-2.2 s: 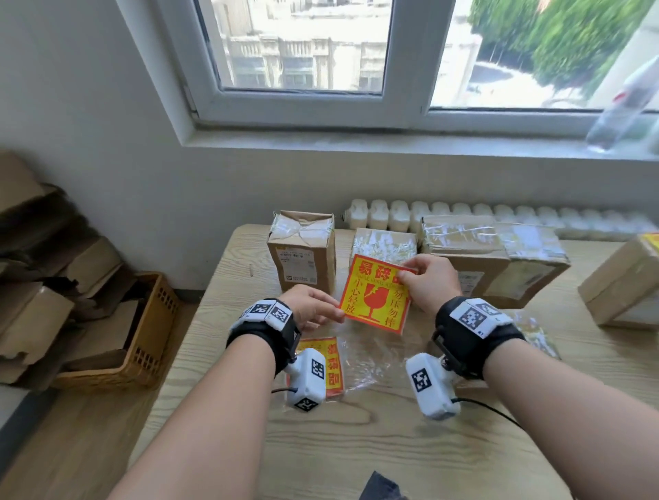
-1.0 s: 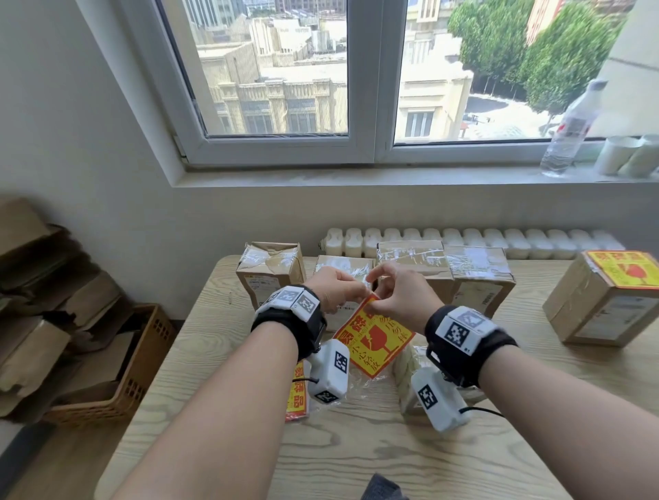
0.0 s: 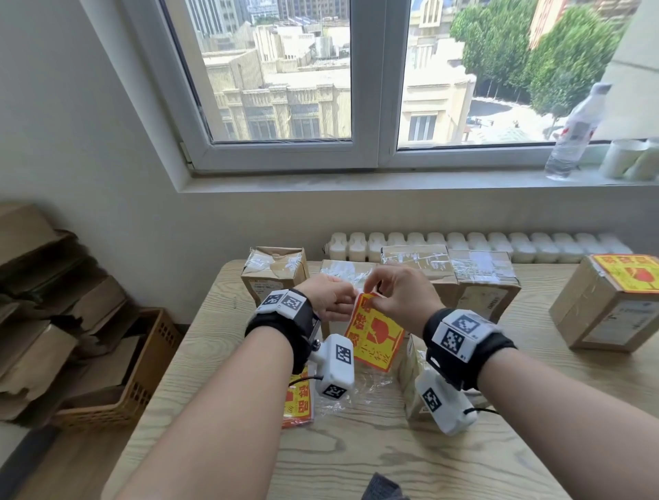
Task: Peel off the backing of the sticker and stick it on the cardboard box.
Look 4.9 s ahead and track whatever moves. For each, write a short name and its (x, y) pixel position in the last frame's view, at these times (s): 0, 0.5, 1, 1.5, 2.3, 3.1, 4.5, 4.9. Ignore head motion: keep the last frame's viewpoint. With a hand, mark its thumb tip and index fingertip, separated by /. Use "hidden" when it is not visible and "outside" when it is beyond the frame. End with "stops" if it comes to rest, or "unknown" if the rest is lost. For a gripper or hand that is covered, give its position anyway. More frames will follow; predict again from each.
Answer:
yellow and red fragile sticker: (376, 332) (359, 328) (349, 314) (336, 321) (353, 318) (436, 318) (453, 354) (453, 357)
white sticker backing paper: hidden hidden (317, 318) (271, 339) hidden (282, 341) stops
left hand: (357, 293)/(357, 297) (354, 308)/(366, 296) (300, 318)/(298, 301) (247, 343)/(244, 333) (327, 311)/(321, 320) (408, 320)/(407, 321) (430, 355)/(414, 342) (435, 354)/(415, 346)
right hand: (366, 298)/(365, 294) (373, 299)/(372, 298) (358, 299)/(360, 281) (355, 316)/(352, 282) (373, 313)/(372, 274) (465, 323)/(466, 288) (476, 359)/(471, 336) (462, 371)/(469, 339)

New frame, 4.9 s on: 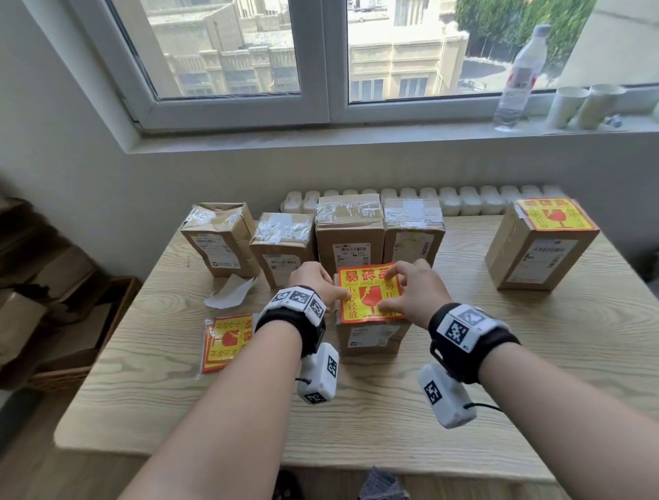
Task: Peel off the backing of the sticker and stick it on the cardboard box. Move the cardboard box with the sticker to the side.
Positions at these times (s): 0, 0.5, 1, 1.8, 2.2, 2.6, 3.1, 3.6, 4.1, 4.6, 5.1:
yellow and red fragile sticker: (369, 293) (370, 292) (374, 299) (398, 305) (427, 297) (476, 273) (491, 260) (491, 228) (484, 225) (494, 221) (494, 221)
small taped cardboard box: (371, 321) (371, 321) (375, 318) (395, 323) (424, 320) (473, 294) (483, 283) (478, 251) (472, 249) (483, 247) (483, 247)
tall cardboard box with fragile label: (539, 244) (539, 244) (539, 244) (539, 244) (539, 244) (539, 244) (532, 244) (537, 244) (558, 240) stops
left hand: (353, 291)/(334, 285) (352, 309)/(327, 287) (344, 297)/(342, 272) (368, 291)/(390, 269) (407, 292)/(409, 273) (479, 289)/(456, 244) (503, 285)/(486, 238) (496, 247)/(485, 211) (466, 229)/(461, 199) (410, 207)/(405, 193) (413, 211)/(403, 200)
right hand: (375, 304)/(386, 277) (394, 301)/(411, 284) (384, 294)/(396, 268) (415, 301)/(414, 279) (446, 292)/(452, 269) (510, 274)/(508, 241) (536, 219)/(535, 202) (558, 229)/(552, 209) (528, 209)/(522, 193) (454, 213)/(448, 202) (431, 227)/(435, 211)

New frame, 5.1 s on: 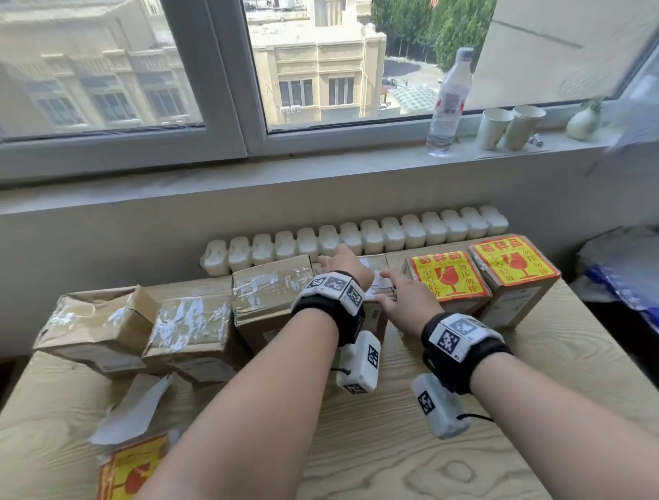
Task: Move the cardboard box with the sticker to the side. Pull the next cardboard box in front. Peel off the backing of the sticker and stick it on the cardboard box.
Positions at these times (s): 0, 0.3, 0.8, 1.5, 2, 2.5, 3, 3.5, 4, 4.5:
small cardboard box with white tape patch: (366, 294) (379, 306) (398, 370) (380, 430) (375, 418) stops
yellow and red fragile sticker: hidden hidden hidden hidden hidden hidden hidden (178, 487) (188, 467) (197, 462)
clear plastic bag of fragile stickers: (134, 469) (134, 469) (134, 469) (134, 469) (134, 469) (134, 469) (171, 499) (176, 494) (161, 498) (150, 499)
left hand: (356, 276)/(343, 257) (356, 278)/(348, 255) (358, 330)/(343, 293) (331, 432)/(320, 374) (225, 449)/(237, 420) (110, 468)/(124, 450) (154, 482)/(138, 483) (158, 474)/(158, 468) (149, 464)/(150, 461) (113, 472)/(105, 464)
right hand: (379, 295)/(381, 271) (402, 316)/(395, 279) (433, 367)/(419, 325) (422, 416)/(409, 390) (297, 408)/(286, 411) (199, 439)/(231, 408) (196, 472)/(206, 466) (195, 474)/(216, 461) (216, 453)/(220, 454) (212, 437)/(213, 444)

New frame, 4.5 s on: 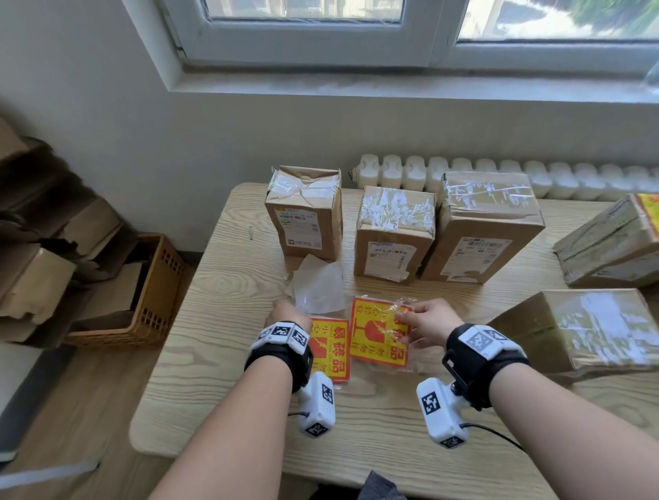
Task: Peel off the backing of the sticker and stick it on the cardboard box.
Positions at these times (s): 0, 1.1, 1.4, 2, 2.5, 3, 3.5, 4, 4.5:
yellow and red fragile sticker: (380, 332) (421, 266) (416, 273) (416, 281) (393, 282) (395, 286) (399, 275) (395, 275) (389, 270)
white sticker backing paper: hidden hidden hidden hidden hidden hidden hidden (376, 260) (310, 263)
clear plastic bag of fragile stickers: (332, 350) (365, 342) stops
left hand: (301, 322)/(290, 315) (383, 229)/(387, 252) (372, 229)/(378, 240) (377, 240)/(379, 246) (374, 242)/(373, 248) (398, 249)/(399, 253) (390, 236)/(385, 240) (388, 256)/(379, 254) (301, 254)/(298, 253)
right hand: (395, 316)/(395, 321) (440, 241)/(435, 248) (430, 243)/(426, 251) (427, 248)/(423, 255) (420, 251)/(437, 238) (395, 254)/(400, 255) (412, 248)/(413, 248) (383, 255)/(389, 260) (389, 262)/(392, 262)

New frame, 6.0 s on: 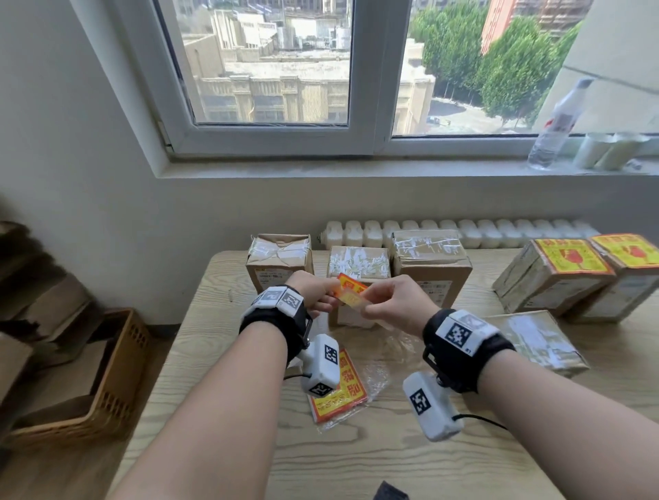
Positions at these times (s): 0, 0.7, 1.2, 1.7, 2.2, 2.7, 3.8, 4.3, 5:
small cardboard box with white tape patch: (532, 344) (532, 344) (532, 344) (532, 344) (532, 344) (532, 344) (517, 314) (509, 294) (508, 281)
yellow and red fragile sticker: (351, 292) (458, 293) (526, 327) (523, 335) (521, 335) (518, 336) (511, 288) (507, 272) (511, 262)
left hand: (337, 291)/(336, 297) (435, 304)/(421, 293) (524, 346)/(511, 324) (524, 352)/(507, 329) (530, 359)/(505, 330) (532, 358)/(499, 310) (503, 306)/(482, 292) (494, 288)/(484, 297) (493, 279)/(501, 287)
right hand: (360, 313)/(353, 306) (495, 309)/(488, 296) (567, 345)/(549, 316) (561, 343)/(546, 319) (549, 353)/(539, 322) (543, 346)/(533, 306) (549, 308)/(543, 290) (550, 291)/(551, 280) (554, 277)/(550, 279)

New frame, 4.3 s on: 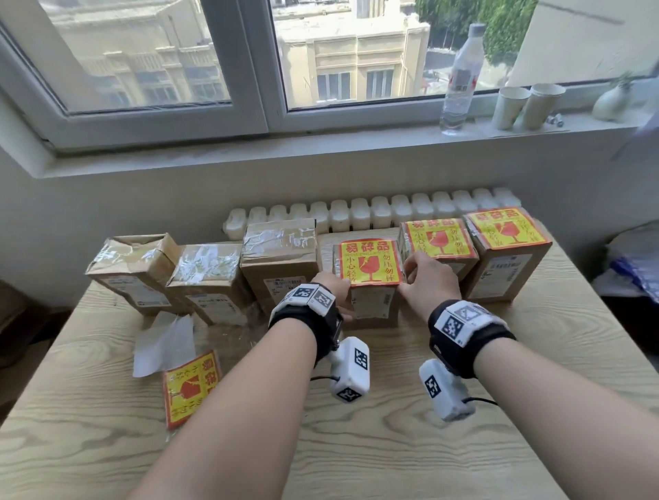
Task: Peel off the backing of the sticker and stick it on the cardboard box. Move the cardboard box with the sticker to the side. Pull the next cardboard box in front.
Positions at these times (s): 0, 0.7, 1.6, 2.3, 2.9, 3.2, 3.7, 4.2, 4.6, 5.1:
small cardboard box with white tape patch: (368, 286) (372, 272) stops
large taped cardboard box: (281, 263) (281, 263) (285, 269) (293, 277) (315, 348) (339, 358) (331, 358) stops
clear plastic bag of fragile stickers: (193, 388) (193, 388) (193, 388) (193, 388) (193, 388) (193, 388) (193, 388) (193, 388) (198, 405) (189, 424)
left hand: (348, 282)/(345, 290) (351, 271)/(356, 280) (244, 252)/(241, 237) (253, 251)/(249, 235) (279, 321)/(269, 312) (305, 343)/(294, 326) (232, 333)/(237, 333) (189, 376)/(196, 374) (191, 384)/(185, 361) (198, 407)/(181, 403)
right hand: (401, 282)/(404, 269) (406, 267)/(404, 268) (317, 260)/(318, 251) (317, 251)/(328, 250) (345, 303)/(356, 302) (373, 327)/(380, 328) (291, 332)/(292, 334) (227, 415)/(234, 426) (290, 433)/(291, 445) (261, 397)/(254, 412)

